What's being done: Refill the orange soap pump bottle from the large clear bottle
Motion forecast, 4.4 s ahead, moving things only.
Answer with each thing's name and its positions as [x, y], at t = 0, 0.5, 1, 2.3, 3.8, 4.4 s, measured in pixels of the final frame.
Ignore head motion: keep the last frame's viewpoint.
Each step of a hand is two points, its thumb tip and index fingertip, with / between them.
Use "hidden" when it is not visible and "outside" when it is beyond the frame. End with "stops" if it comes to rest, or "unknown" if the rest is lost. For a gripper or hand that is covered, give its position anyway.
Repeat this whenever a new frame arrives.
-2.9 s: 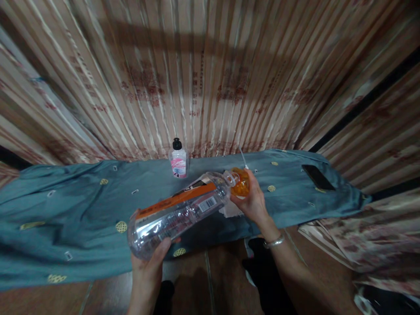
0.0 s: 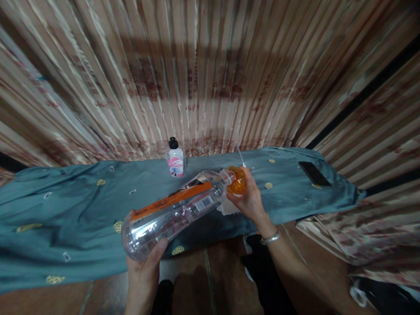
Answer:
left hand: [164, 236]/[137, 214] [165, 234]/[133, 211] [164, 235]/[134, 211] [166, 235]/[137, 210] [163, 235]/[129, 210] [164, 234]/[129, 210]

